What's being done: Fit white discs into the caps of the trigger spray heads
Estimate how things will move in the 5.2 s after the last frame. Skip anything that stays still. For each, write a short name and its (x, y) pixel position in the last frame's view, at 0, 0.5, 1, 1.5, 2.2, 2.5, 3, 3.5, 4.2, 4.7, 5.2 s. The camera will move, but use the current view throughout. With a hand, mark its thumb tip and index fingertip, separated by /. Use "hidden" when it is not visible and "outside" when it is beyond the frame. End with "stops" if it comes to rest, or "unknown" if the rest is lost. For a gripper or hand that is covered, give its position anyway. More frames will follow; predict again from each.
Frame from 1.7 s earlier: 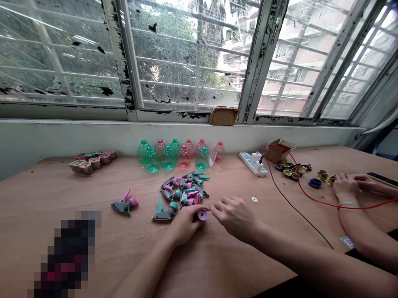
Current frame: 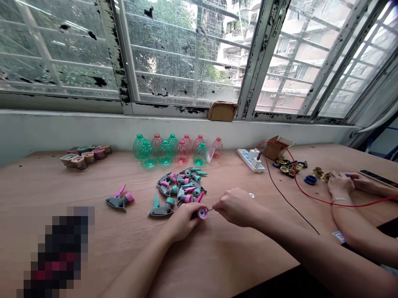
metal tweezers: (212, 209) (213, 211) (213, 212) (213, 214) (226, 207) (254, 196) (258, 189) (205, 186) (204, 194) (205, 192) (214, 203)
grey spray head with pink cap: (200, 213) (199, 215) (199, 213) (198, 214) (198, 215) (198, 214) (199, 213) (176, 191) (138, 188) stops
grey spray head with teal cap: (161, 210) (161, 210) (161, 210) (161, 210) (161, 210) (161, 210) (161, 210) (161, 210) (166, 211) (177, 196) (198, 215)
small white disc: (203, 213) (203, 215) (202, 213) (201, 214) (217, 205) (247, 196) (252, 194) stops
small white disc: hidden hidden hidden hidden hidden hidden hidden hidden hidden (183, 195) (203, 216)
left hand: (201, 218)/(211, 211) (202, 219)/(210, 215) (199, 219)/(210, 212) (199, 219)/(210, 214) (200, 219)/(209, 212) (201, 219)/(210, 211) (201, 217)/(209, 209) (177, 193)/(184, 185) (170, 193)/(163, 199) (186, 199)/(184, 192) (205, 224)/(202, 216)
right hand: (219, 208)/(222, 214) (218, 209)/(212, 212) (217, 214)/(211, 217) (216, 216)/(215, 224) (228, 210)/(224, 209) (256, 197)/(252, 198) (262, 189)/(263, 193) (207, 188)/(203, 190) (205, 196)/(199, 196) (205, 195)/(200, 194) (219, 204)/(216, 207)

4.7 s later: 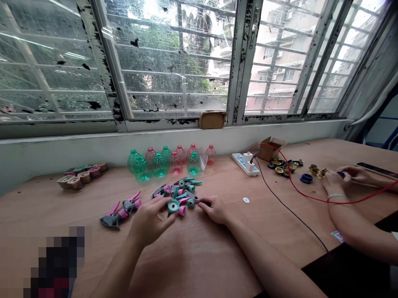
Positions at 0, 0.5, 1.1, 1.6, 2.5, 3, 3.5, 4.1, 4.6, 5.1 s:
metal tweezers: (198, 201) (205, 212) (206, 226) (208, 225) (206, 226) (206, 225) (207, 225) (209, 226) (214, 231) (208, 233)
grey spray head with teal cap: (169, 208) (191, 226) stops
small white disc: (173, 206) (196, 226) stops
left hand: (176, 211)/(175, 204) (198, 234)/(195, 227) (196, 234)/(201, 230) (196, 233)/(200, 229) (194, 233)/(202, 227) (195, 234)/(200, 226) (196, 233)/(201, 230) (195, 234)/(201, 231) (195, 234)/(200, 228) (197, 232)/(199, 226)
right hand: (198, 204)/(194, 204) (209, 213)/(207, 216) (216, 230)/(215, 235) (212, 226)/(207, 227) (214, 227)/(215, 232) (217, 226)/(216, 232) (214, 222)/(217, 227) (213, 227)/(210, 230) (215, 233)/(209, 230) (213, 236)/(207, 233)

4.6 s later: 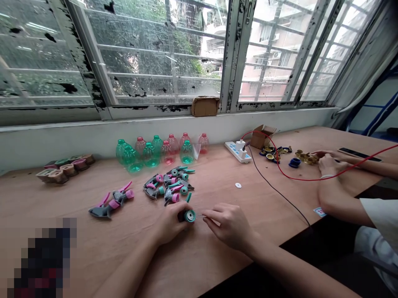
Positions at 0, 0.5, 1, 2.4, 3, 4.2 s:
metal tweezers: (206, 217) (200, 220) (199, 218) (234, 183) (195, 189) (195, 190)
grey spray head with teal cap: (187, 215) (186, 214) (186, 214) (184, 213) (115, 193) (116, 199)
small white disc: (190, 216) (190, 214) (189, 214) (229, 180) (236, 187) (236, 187)
left hand: (188, 221)/(192, 215) (189, 219)/(192, 214) (191, 219)/(192, 214) (188, 219)/(192, 211) (112, 197)/(120, 187) (156, 198)/(160, 190)
right hand: (206, 219)/(201, 216) (205, 222)/(199, 219) (205, 220)/(200, 219) (236, 185)/(234, 181) (197, 191)/(194, 189) (197, 191)/(193, 191)

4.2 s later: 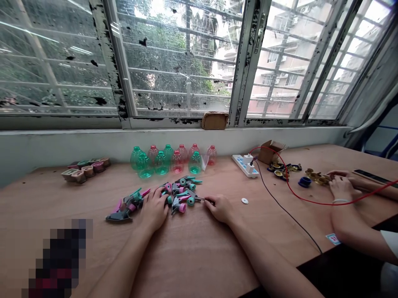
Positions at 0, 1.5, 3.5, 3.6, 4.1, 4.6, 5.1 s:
metal tweezers: (203, 199) (204, 204) hidden (205, 223) (207, 222) (206, 215) (205, 217)
grey spray head with teal cap: (164, 199) (195, 220) stops
left hand: (165, 204)/(169, 196) (198, 227)/(203, 221) (197, 227)/(201, 227) stops
right hand: (205, 201)/(201, 201) (199, 212)/(203, 213) unknown

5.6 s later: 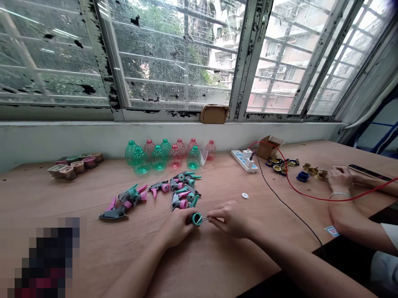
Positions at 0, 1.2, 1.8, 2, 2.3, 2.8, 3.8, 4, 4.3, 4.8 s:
metal tweezers: (206, 219) (258, 195) (204, 188) (204, 191) (204, 192) (203, 194) (205, 190) stops
grey spray head with teal cap: (193, 219) (194, 220) (155, 192) (144, 200) hidden hidden (135, 210) stops
grey spray head with pink cap: (159, 187) (159, 187) (159, 187) (159, 187) (159, 187) (160, 187) (198, 221) (197, 227) (195, 227) (194, 231)
small white disc: (198, 219) (246, 196) stops
left hand: (196, 224)/(199, 224) (197, 225)/(197, 226) (158, 196)/(157, 193) (152, 199)/(144, 199) (153, 197)/(150, 190) (155, 196)/(159, 191) (201, 236)/(199, 231) (199, 230)/(203, 227) (193, 231)/(205, 216) (194, 231)/(201, 229)
right hand: (211, 219)/(209, 221) (260, 197)/(258, 197) (207, 190)/(203, 189) (208, 193)/(203, 191) (207, 194)/(203, 192) (206, 196)/(201, 194) (207, 192)/(203, 190) stops

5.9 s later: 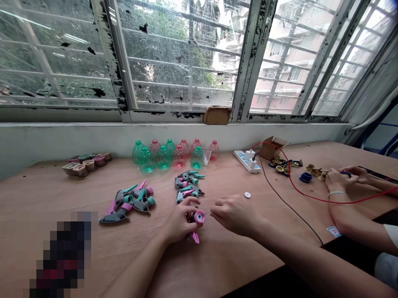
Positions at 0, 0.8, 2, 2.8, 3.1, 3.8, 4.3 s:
small white disc: (200, 217) (203, 218) (202, 216) (207, 222) (206, 221) (205, 220) (211, 218)
left hand: (201, 223)/(202, 221) (205, 221)/(208, 212) (205, 221)/(208, 210) (207, 226)/(213, 218) stops

